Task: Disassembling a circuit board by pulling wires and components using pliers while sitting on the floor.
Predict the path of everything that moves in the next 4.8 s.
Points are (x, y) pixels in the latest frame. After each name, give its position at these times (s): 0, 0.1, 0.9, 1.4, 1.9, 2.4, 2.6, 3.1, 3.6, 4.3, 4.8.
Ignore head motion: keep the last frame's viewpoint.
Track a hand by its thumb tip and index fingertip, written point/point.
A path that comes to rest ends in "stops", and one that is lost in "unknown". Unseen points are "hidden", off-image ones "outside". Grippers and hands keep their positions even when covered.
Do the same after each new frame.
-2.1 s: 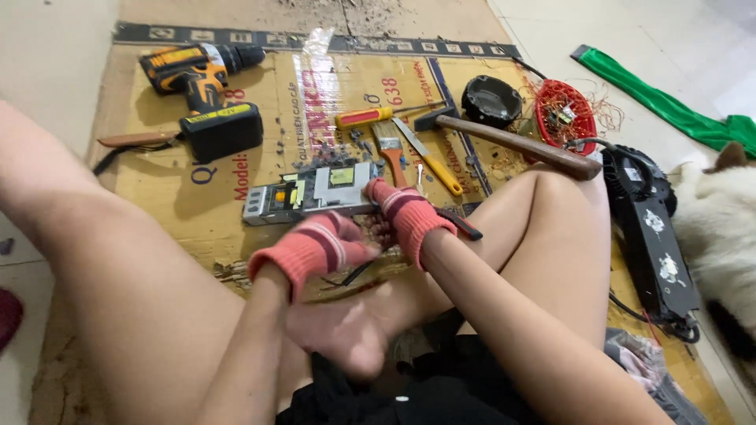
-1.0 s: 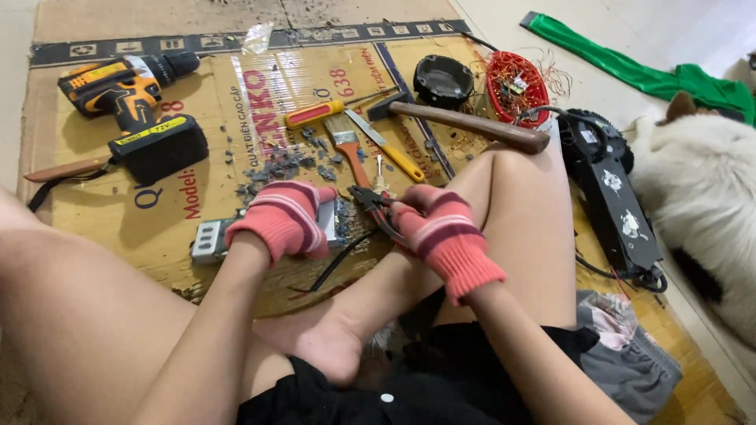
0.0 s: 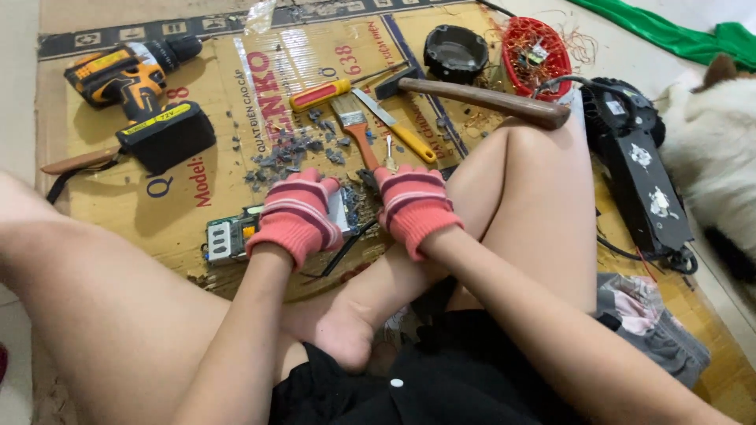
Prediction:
circuit board in metal casing: (279, 228) (280, 226) (262, 227) (265, 226) (267, 230) (268, 231) (268, 231) (265, 232) stops
red and black pliers: (373, 183) (374, 182) (380, 166) (409, 146) (432, 155) stops
small screwdriver with yellowish handle: (390, 161) (390, 161) (390, 161) (390, 161) (367, 192) (367, 216) (354, 240) (369, 220) (362, 224) (359, 236) (360, 230)
left hand: (335, 238)/(340, 193) (334, 234)/(338, 191) (322, 226)/(322, 190) (326, 226)/(326, 193) (323, 239)/(322, 198) (332, 246)/(312, 197) (328, 244)/(309, 198) (326, 245)/(307, 197) (330, 228)/(302, 179) (332, 232)/(308, 180) (343, 233)/(311, 179)
right hand: (382, 213)/(383, 187) (384, 214)/(384, 184) (407, 199)/(401, 165) (420, 175)/(427, 140) (366, 188)/(382, 165) (375, 230)/(380, 211) (359, 252)/(367, 232) (359, 239)/(372, 225) (366, 236)/(371, 218) (369, 246)/(369, 230) (375, 236)/(367, 225)

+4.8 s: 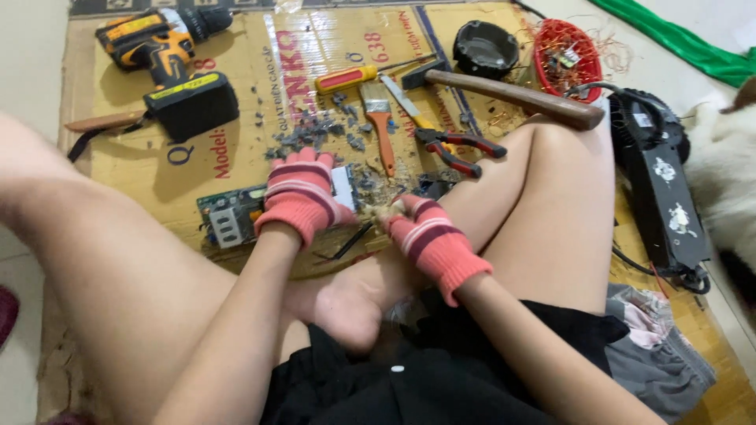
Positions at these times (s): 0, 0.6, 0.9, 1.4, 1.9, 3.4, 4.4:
small screwdriver with yellowish handle: (382, 211) (375, 186) (364, 217) (363, 219) (365, 220) (348, 208) (354, 206)
right hand: (390, 223)/(382, 212) (384, 172)/(380, 200) (362, 232)/(368, 212) (355, 231)/(354, 221) (356, 229)/(355, 220) (374, 220)/(371, 208) (377, 216)/(381, 199)

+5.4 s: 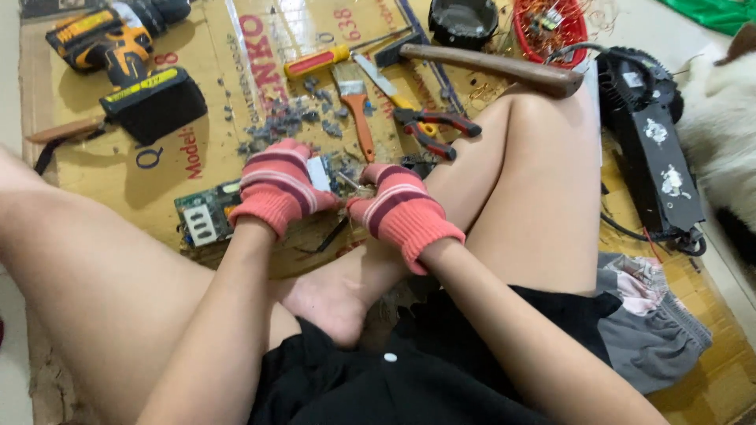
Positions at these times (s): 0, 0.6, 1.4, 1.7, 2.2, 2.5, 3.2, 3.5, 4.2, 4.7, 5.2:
small screwdriver with yellowish handle: (359, 190) (355, 205) (362, 201) (351, 206) (338, 201) hidden hidden hidden (354, 190) hidden hidden
left hand: (339, 200)/(311, 157) (341, 204)/(310, 157) (328, 205)/(303, 161) (332, 208)/(314, 164) (325, 204)/(314, 159) (325, 203)/(312, 159) (326, 203)/(316, 162) (325, 201)/(316, 161) (328, 203)/(315, 163) (325, 200)/(313, 163) (323, 197)/(312, 162)
right hand: (349, 205)/(358, 187) (345, 222)/(353, 206) (362, 212)/(361, 199) (355, 220)/(353, 202) (374, 206)/(371, 193) (401, 179)/(397, 173) (366, 201)/(364, 198) (357, 209)/(356, 210) (361, 200)/(360, 197) (394, 184)/(392, 178) (374, 209)/(373, 196)

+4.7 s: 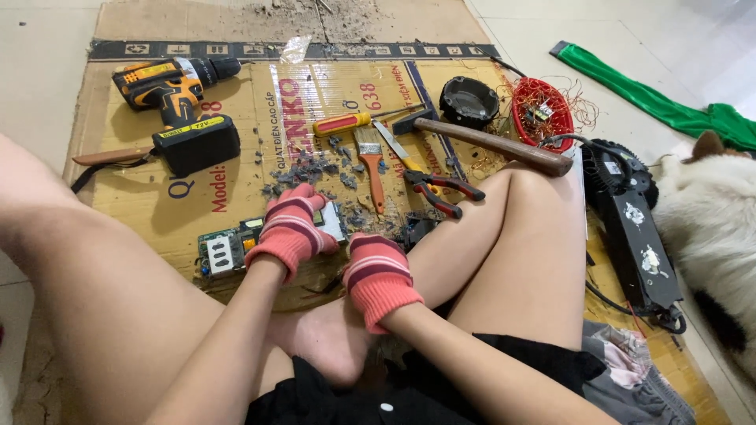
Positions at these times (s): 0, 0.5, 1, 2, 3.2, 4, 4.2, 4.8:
right hand: (398, 238)/(396, 232) (378, 259)/(378, 247) (359, 266)/(362, 249) (350, 245)/(347, 259) (359, 251)/(352, 238) (342, 256)/(344, 240) (351, 231)/(351, 246) (324, 243)/(335, 247)

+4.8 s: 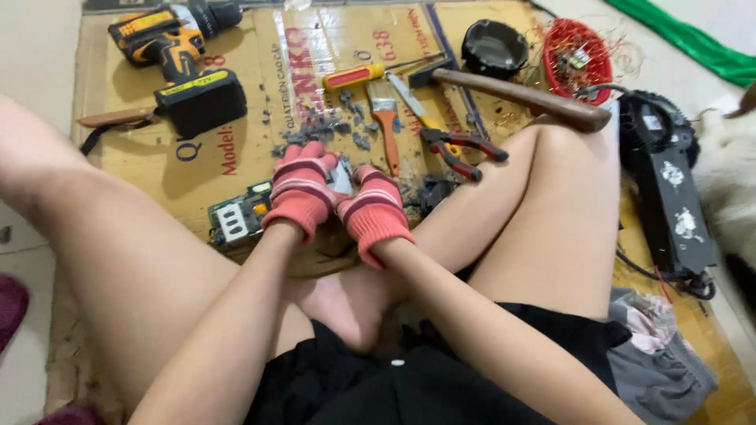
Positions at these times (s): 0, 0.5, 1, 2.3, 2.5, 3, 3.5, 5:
small screwdriver with yellowish handle: (361, 195) (366, 193) (363, 196) hidden hidden (360, 188) hidden (387, 152)
right hand: (337, 203)/(349, 207) (361, 211)/(360, 196) (358, 203)/(361, 200) (343, 216)/(348, 198) (348, 218)/(358, 193) (348, 201)/(358, 169) (344, 209)/(341, 171) (354, 190)/(352, 184)

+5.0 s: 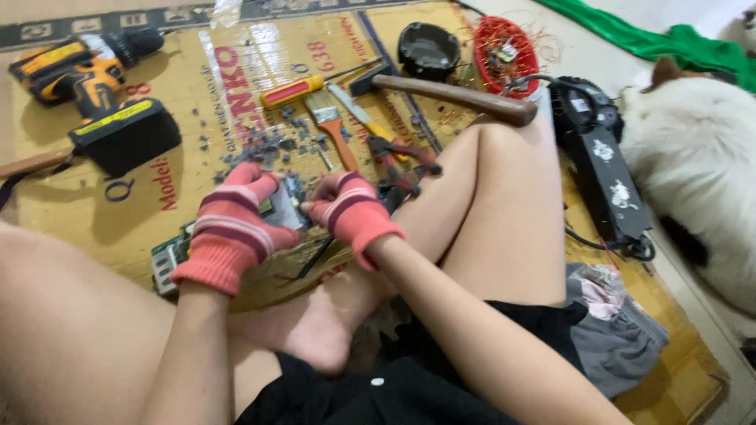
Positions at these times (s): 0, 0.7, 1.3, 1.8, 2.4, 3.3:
circuit board in metal casing: (230, 236) (231, 233) (227, 235) (245, 230) (289, 144) (199, 192)
left hand: (297, 233)/(280, 185) (293, 233)/(278, 184) (291, 220)/(284, 181) (247, 190)/(233, 148) (234, 155)/(261, 162) (205, 160)/(215, 152)
right hand: (306, 208)/(304, 202) (318, 195)/(319, 194) (264, 214)/(310, 203) (281, 205)/(302, 214) (346, 146)/(352, 167) (326, 172)/(343, 156)

